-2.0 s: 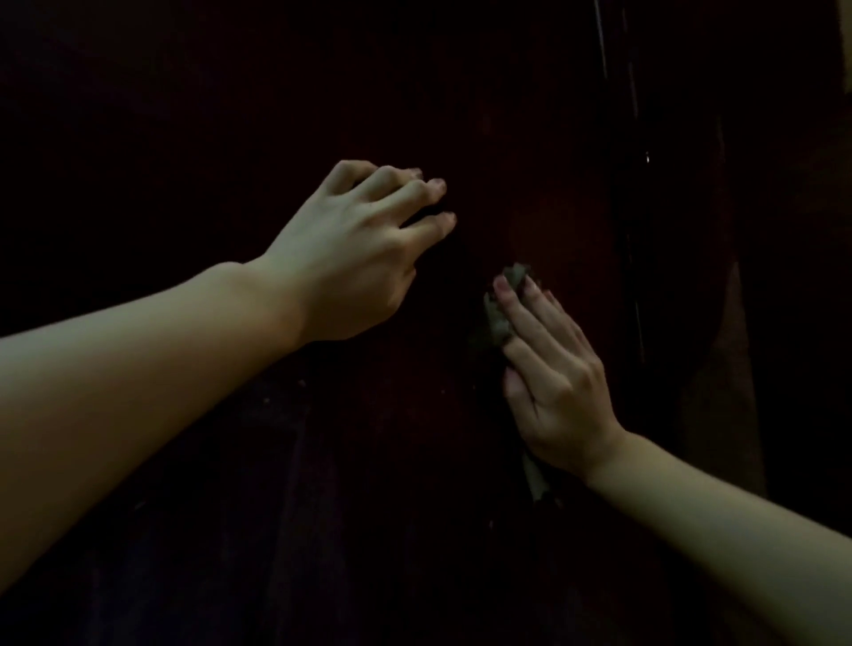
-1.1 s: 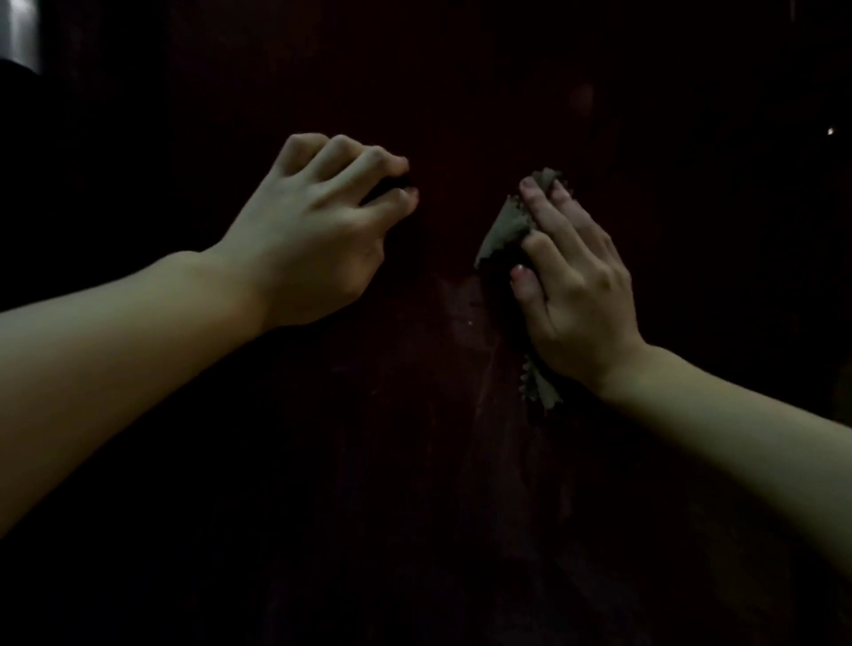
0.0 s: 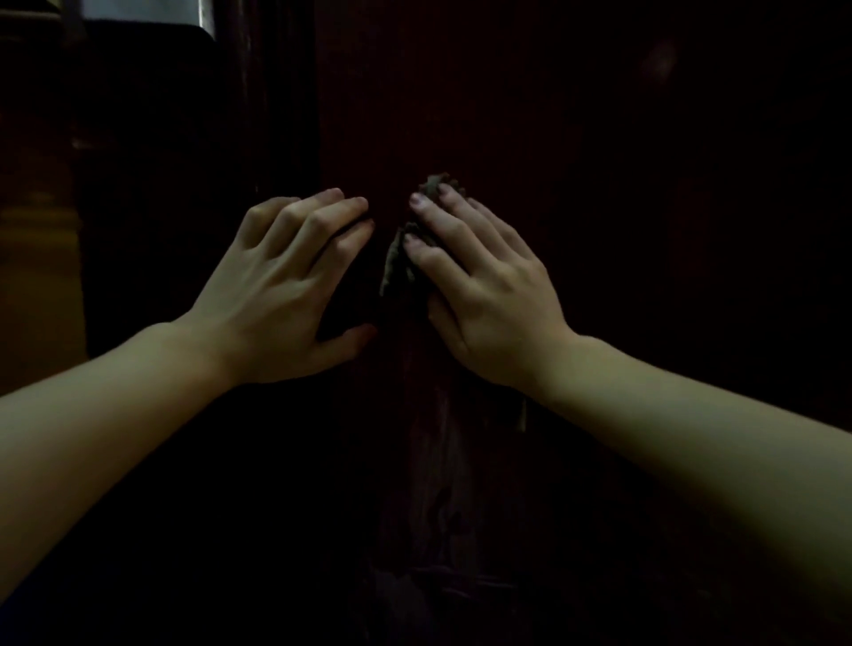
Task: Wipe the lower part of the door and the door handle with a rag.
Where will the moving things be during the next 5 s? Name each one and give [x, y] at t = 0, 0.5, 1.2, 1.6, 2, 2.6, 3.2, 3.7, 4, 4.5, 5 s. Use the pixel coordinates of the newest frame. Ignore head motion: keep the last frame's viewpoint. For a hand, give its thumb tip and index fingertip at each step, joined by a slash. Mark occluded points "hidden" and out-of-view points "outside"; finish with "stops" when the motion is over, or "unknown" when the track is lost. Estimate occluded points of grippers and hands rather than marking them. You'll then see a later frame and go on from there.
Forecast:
gray-green rag: [406, 256] [383, 306] [440, 450] [538, 386] [608, 371] [731, 412] [845, 379] outside outside outside outside
left hand: [376, 316]/[360, 215] [353, 311]/[355, 220] [403, 314]/[400, 265] [513, 298]/[510, 248] [586, 305]/[576, 247] [693, 327]/[689, 273] [798, 326]/[797, 256] outside/[844, 245] outside outside outside
right hand: [426, 278]/[418, 233] [391, 359]/[383, 318] [444, 487]/[440, 459] [534, 414]/[535, 386] [605, 391]/[608, 366] [725, 443]/[727, 419] [843, 407]/[843, 380] outside outside outside outside

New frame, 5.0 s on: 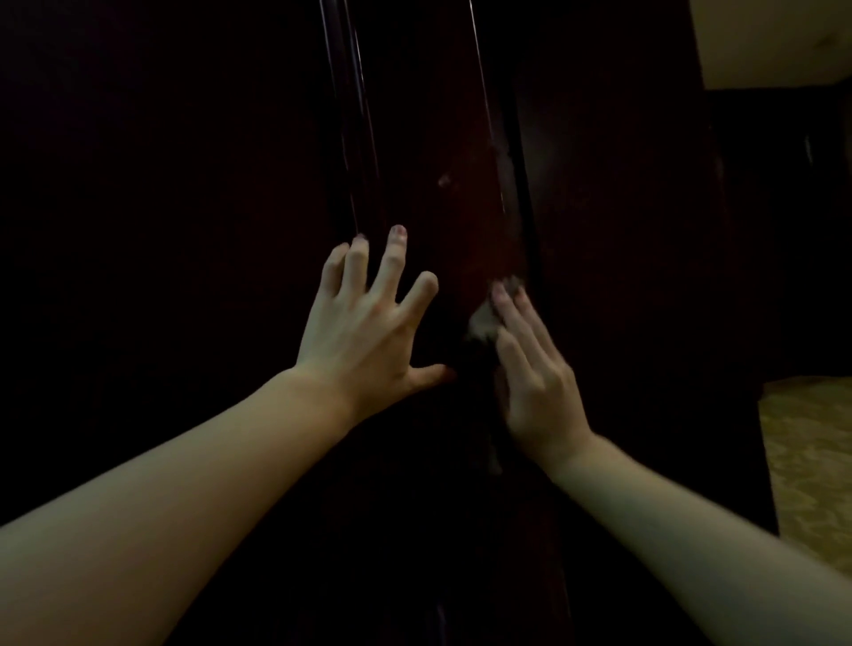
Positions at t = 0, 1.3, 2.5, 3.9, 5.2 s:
gray-green rag: [486, 326] [525, 591] outside outside outside
left hand: [451, 368]/[421, 268] [420, 596]/[422, 475] outside/[223, 538] outside outside
right hand: [498, 352]/[494, 320] [527, 605]/[521, 560] outside outside/[144, 633] outside

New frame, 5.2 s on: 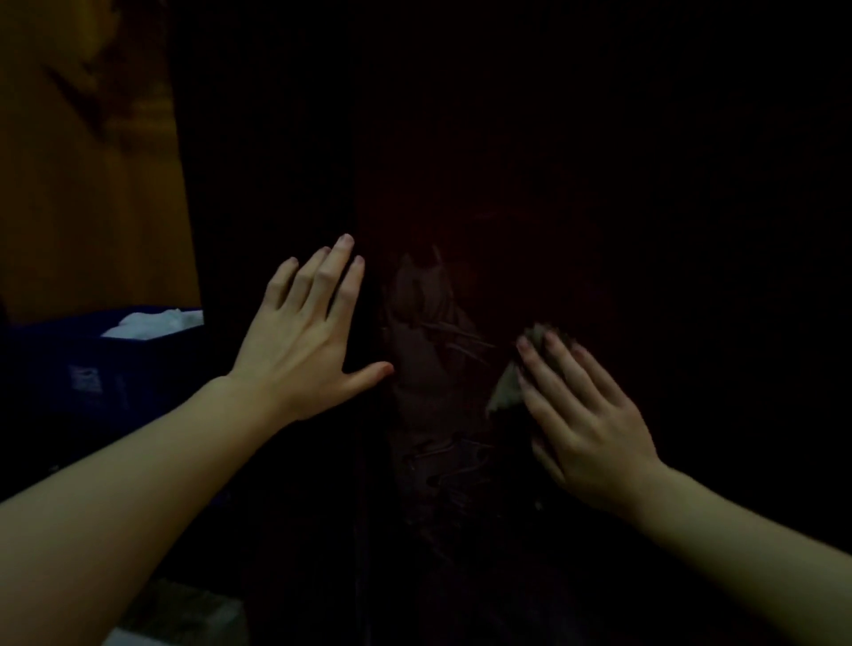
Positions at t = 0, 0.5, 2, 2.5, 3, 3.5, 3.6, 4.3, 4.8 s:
gray-green rag: [514, 384] [436, 332] [367, 437] [371, 476] [376, 499] [401, 518] [424, 533] [584, 488] [684, 483]
left hand: [391, 365]/[352, 259] [349, 396]/[335, 281] [350, 512]/[347, 409] [369, 559]/[349, 466] [371, 564]/[350, 465] [375, 567]/[372, 471] [384, 562]/[384, 468] [552, 531]/[527, 449] [646, 569]/[636, 489]
right hand: [528, 422]/[523, 360] [438, 362]/[439, 305] [384, 463]/[368, 425] [396, 492]/[379, 447] [390, 535]/[372, 494] [424, 546]/[402, 504] [454, 556]/[430, 515] [598, 520]/[586, 467] [692, 513]/[695, 457]

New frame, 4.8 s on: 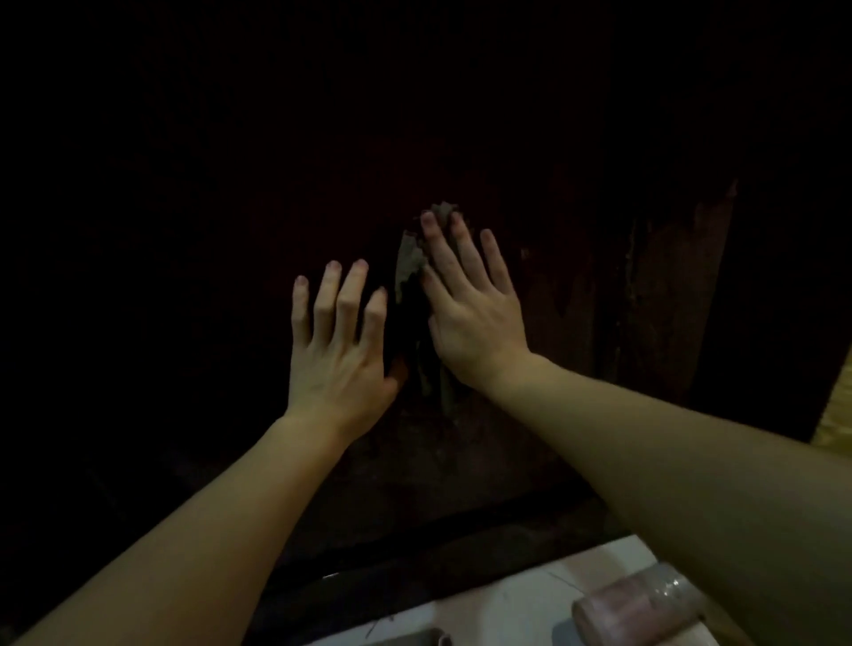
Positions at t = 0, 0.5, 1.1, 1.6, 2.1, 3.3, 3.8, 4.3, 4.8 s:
gray-green rag: [414, 266] [481, 263] [553, 299] [608, 271] [645, 259] [707, 209] [725, 262] [710, 301] [695, 338]
left hand: [400, 361]/[373, 285] [436, 349]/[419, 274] [510, 304]/[523, 245] [552, 270]/[578, 189] [609, 275]/[649, 169] [651, 254]/[672, 197] [646, 342]/[657, 266] [692, 305]/[723, 265] [660, 302]/[678, 247]
right hand: [426, 294]/[418, 237] [484, 295]/[489, 239] [543, 330]/[552, 278] [601, 289]/[600, 248] [620, 289]/[651, 238] [682, 231]/[704, 208] [732, 271]/[708, 268] [713, 311]/[710, 318] [696, 344]/[712, 334]

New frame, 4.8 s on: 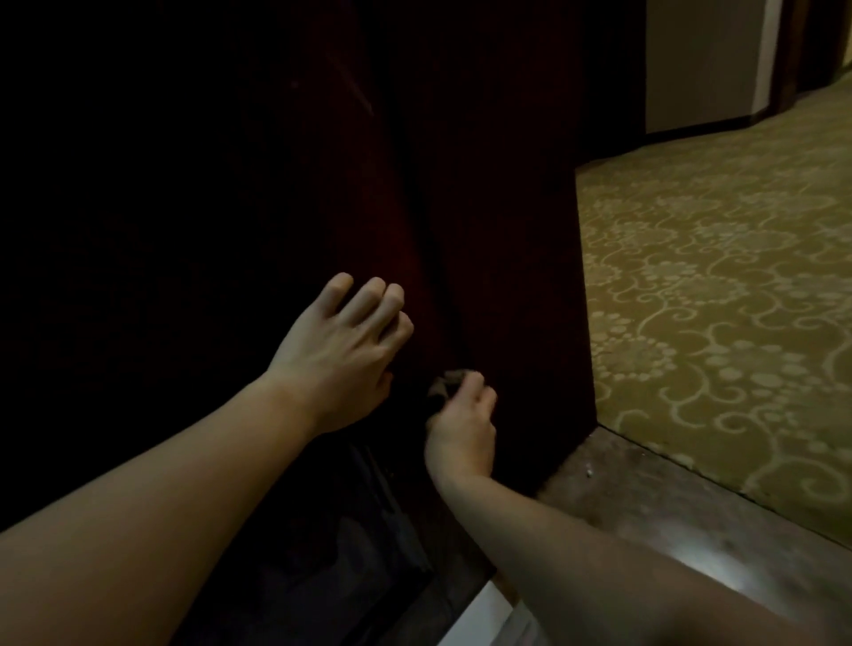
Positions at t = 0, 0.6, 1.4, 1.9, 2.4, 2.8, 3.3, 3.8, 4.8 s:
gray-green rag: [446, 388] [455, 402] [432, 359] [410, 396] [372, 425] [367, 432] [332, 391] [326, 478] [79, 611]
left hand: [383, 378]/[384, 309] [368, 412]/[372, 318] [375, 442]/[375, 366] [369, 496]/[368, 417] [238, 609]/[222, 521] [177, 633]/[166, 548] [188, 630]/[170, 547] outside/[116, 565] outside
right hand: [447, 395]/[460, 376] [453, 418]/[461, 394] [438, 363]/[451, 338] [419, 400]/[418, 376] [383, 412]/[381, 394] [367, 419]/[371, 396] [314, 399]/[355, 355] [335, 475]/[325, 441] [132, 599]/[64, 598]

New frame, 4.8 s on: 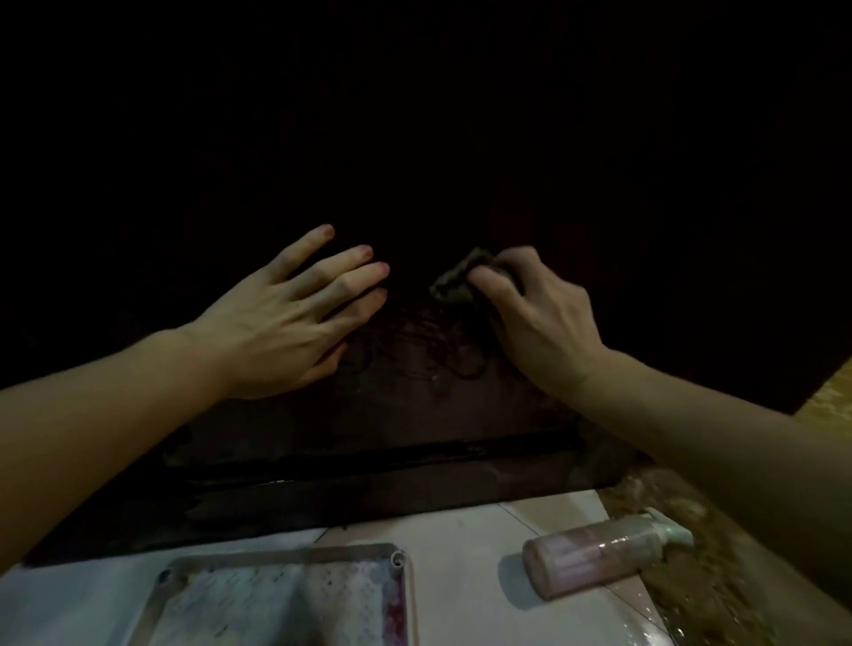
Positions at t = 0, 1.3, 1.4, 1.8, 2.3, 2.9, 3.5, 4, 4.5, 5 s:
gray-green rag: [466, 280] [376, 361] [348, 352] [313, 390] [193, 379] [69, 365] [50, 400] [80, 444] [36, 395] [23, 349]
left hand: [344, 337]/[376, 276] [148, 358]/[195, 281] [125, 366]/[178, 285] [26, 373]/[82, 294] outside outside outside outside outside outside
right hand: [487, 296]/[476, 263] [400, 370]/[384, 366] [371, 361]/[353, 354] [342, 399]/[330, 397] [229, 384]/[218, 385] [120, 371]/[100, 363] [107, 415]/[57, 397] [116, 457]/[75, 438] [80, 416]/[33, 386] [36, 365]/[24, 356]

